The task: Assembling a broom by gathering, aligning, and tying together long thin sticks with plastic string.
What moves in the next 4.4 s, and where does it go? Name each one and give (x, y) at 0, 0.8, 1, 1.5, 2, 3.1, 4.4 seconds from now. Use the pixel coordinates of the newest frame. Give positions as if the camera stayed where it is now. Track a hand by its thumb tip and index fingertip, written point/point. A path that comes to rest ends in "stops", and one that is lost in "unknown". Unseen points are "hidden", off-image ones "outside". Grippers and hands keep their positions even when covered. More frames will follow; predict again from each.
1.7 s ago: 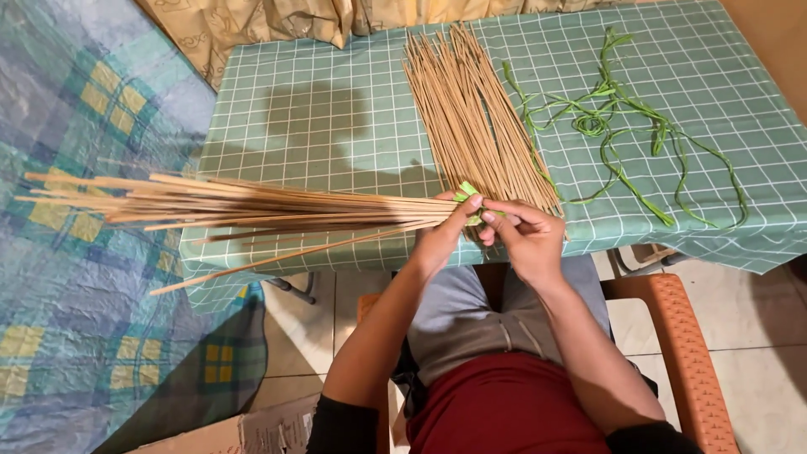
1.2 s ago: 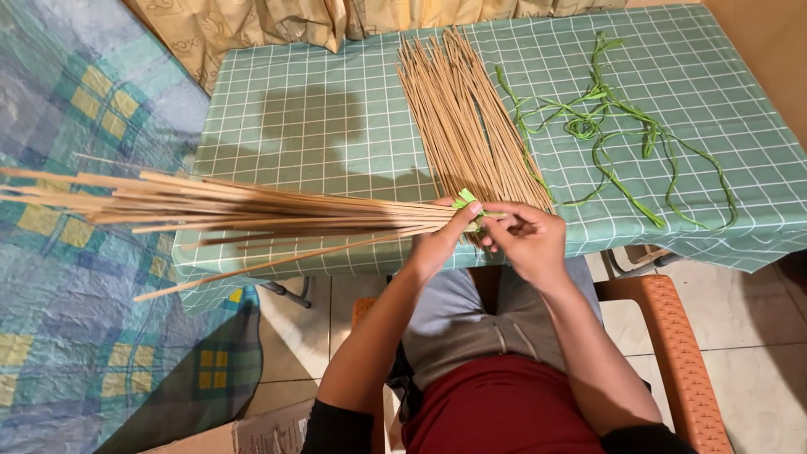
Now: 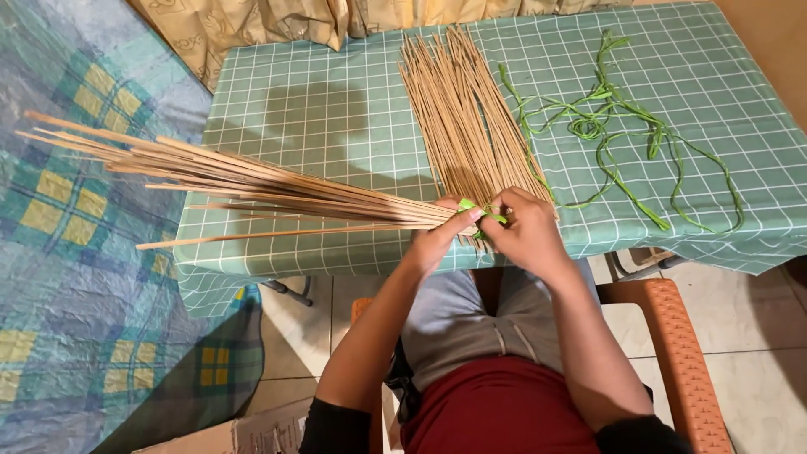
stick bundle tied with green string: (284, 192) (315, 174) (326, 170) (369, 121) (562, 118) (560, 133) (560, 133)
left hand: (480, 213)/(471, 221) (472, 210)/(464, 214) (477, 212)/(468, 215) (505, 231)/(487, 206) (488, 214)/(483, 204) unknown
right hand: (491, 215)/(497, 217) (496, 227)/(504, 233) (501, 234)/(508, 240) (506, 243)/(497, 210) (597, 190)/(603, 156) unknown

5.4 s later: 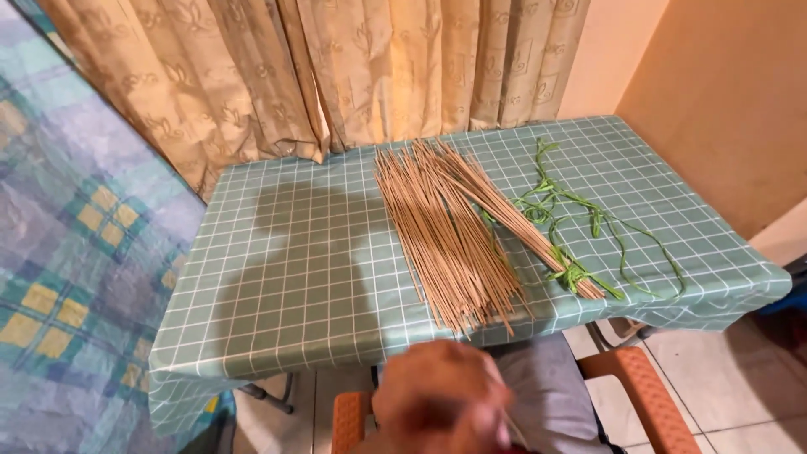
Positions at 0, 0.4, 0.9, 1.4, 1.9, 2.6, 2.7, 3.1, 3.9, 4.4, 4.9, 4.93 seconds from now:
untied bunch of thin sticks: hidden hidden hidden hidden hidden (457, 218) (458, 219) (456, 222) (456, 220) (388, 202) (394, 221) (401, 221)
left hand: (484, 368)/(490, 402) (430, 264)/(436, 260) (408, 270)/(412, 266) (410, 268)/(413, 264) (420, 271)/(424, 267) (414, 267)/(418, 264) (415, 266)/(419, 264) (420, 268)/(423, 266) (421, 262)/(426, 262) (425, 258)/(436, 255) (416, 270)/(424, 278) (417, 271)/(426, 280)
right hand: (734, 269)/(748, 235) (690, 259)/(715, 224) (477, 290)/(485, 280) (489, 286)/(484, 277) (507, 277)/(503, 259) (504, 264)/(506, 258) (501, 272)/(502, 267) (492, 273)/(496, 269) (505, 266)/(498, 257) (444, 296)/(439, 282) (453, 300)/(462, 288) (454, 301)/(461, 289)

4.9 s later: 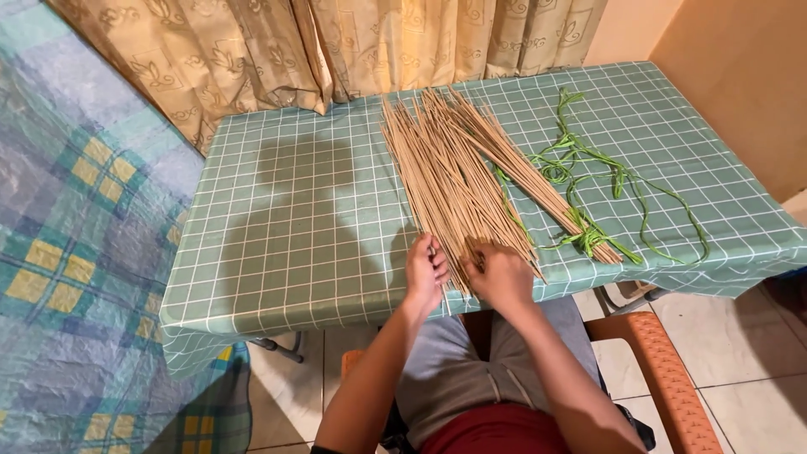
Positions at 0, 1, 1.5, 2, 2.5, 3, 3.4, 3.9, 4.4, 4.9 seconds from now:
untied bunch of thin sticks: (411, 183) (436, 184) (405, 179) (428, 183) (436, 181) (429, 178) (432, 176) (440, 167) (436, 179) (437, 174)
left hand: (427, 235)/(436, 245) (434, 226)/(447, 224) (429, 228)/(437, 239) (429, 224)/(451, 237) (433, 227)/(449, 224) (432, 228)/(447, 224) (432, 232)/(448, 229) (445, 229)/(456, 239) (435, 231)/(452, 240) (435, 236)/(456, 240)
right hand: (465, 266)/(472, 255) (499, 257)/(488, 240) (443, 287)/(450, 277) (445, 307)/(456, 299) (505, 252)/(513, 246) (530, 242)/(531, 242) (508, 248)/(504, 240) (446, 270)/(448, 262) (519, 242)/(527, 238) (523, 249)/(531, 250)

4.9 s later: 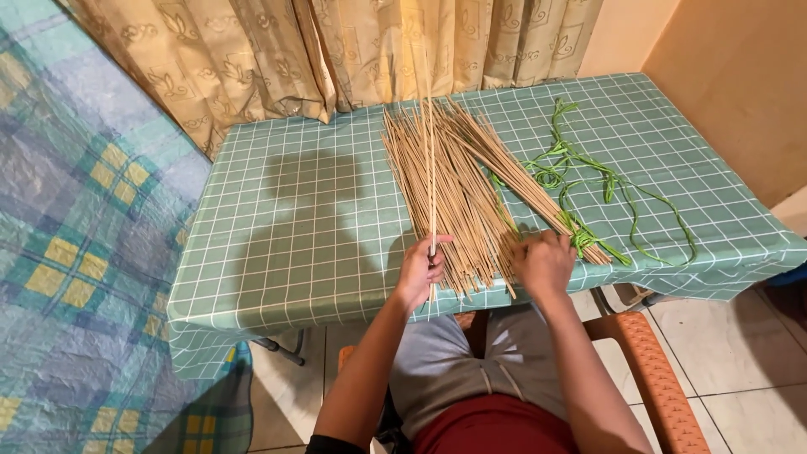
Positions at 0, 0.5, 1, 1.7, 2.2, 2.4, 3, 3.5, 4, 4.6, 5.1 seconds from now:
untied bunch of thin sticks: (431, 177) (430, 173) (433, 171) (424, 175) (420, 174) (412, 175) (407, 186) (427, 177) (428, 176) (428, 170) (414, 167)
right hand: (515, 250)/(524, 251) (529, 230)/(529, 233) (449, 263)/(452, 264) (460, 264)/(463, 244) (457, 269)/(458, 243) (436, 285)/(434, 253) (435, 311)/(453, 304) (489, 269)/(494, 249) (520, 250)/(522, 248) (519, 250)/(514, 249) (450, 316)/(461, 305)

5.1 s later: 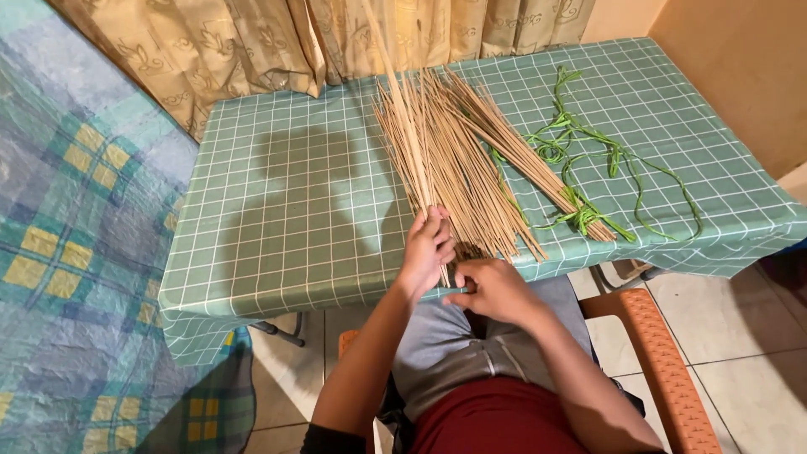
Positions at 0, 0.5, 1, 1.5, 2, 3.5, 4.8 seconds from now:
untied bunch of thin sticks: (411, 145) (415, 149) (410, 149) (412, 143) (419, 138) (420, 146) (473, 98)
left hand: (431, 206)/(446, 215) (422, 207)/(441, 227) (419, 210)/(435, 229) (421, 207)/(443, 223) (473, 198)/(458, 208) (433, 212)/(452, 231) (483, 167)/(495, 199)
right hand: (451, 300)/(462, 289) (448, 296)/(461, 284) (514, 233)/(518, 235) (562, 220)/(558, 219) (506, 262)/(498, 265) (508, 234)/(513, 231) (496, 243)/(488, 245)

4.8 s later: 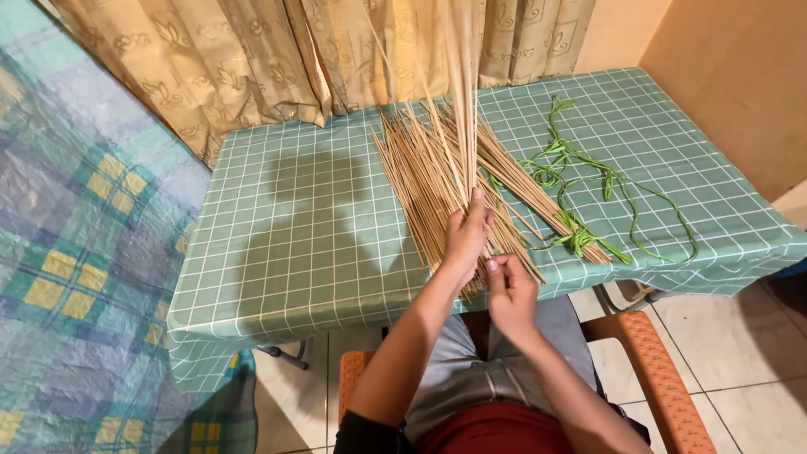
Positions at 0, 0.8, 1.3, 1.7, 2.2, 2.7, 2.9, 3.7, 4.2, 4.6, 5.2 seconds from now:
untied bunch of thin sticks: (467, 126) (451, 164) (432, 164) (426, 167) (435, 158) (418, 168) (422, 165) (423, 161) (426, 155) stops
left hand: (478, 189)/(489, 220) (442, 229)/(476, 259) (431, 229)/(450, 259) (427, 227)/(460, 245) (455, 228)/(459, 258) (424, 231)/(455, 255) (429, 232)/(456, 257) (427, 226)/(446, 253) (430, 226)/(447, 252) (428, 222)/(448, 250) (456, 228)/(457, 251)
right hand: (492, 262)/(485, 264) (503, 248)/(504, 244) (529, 249)/(530, 250) (525, 254)/(524, 250) (455, 299)/(465, 288) (458, 307)/(474, 304) (455, 310)/(470, 304) (470, 249)/(473, 233) (499, 256)/(500, 250) (520, 249)/(519, 238) (457, 283)/(457, 279)

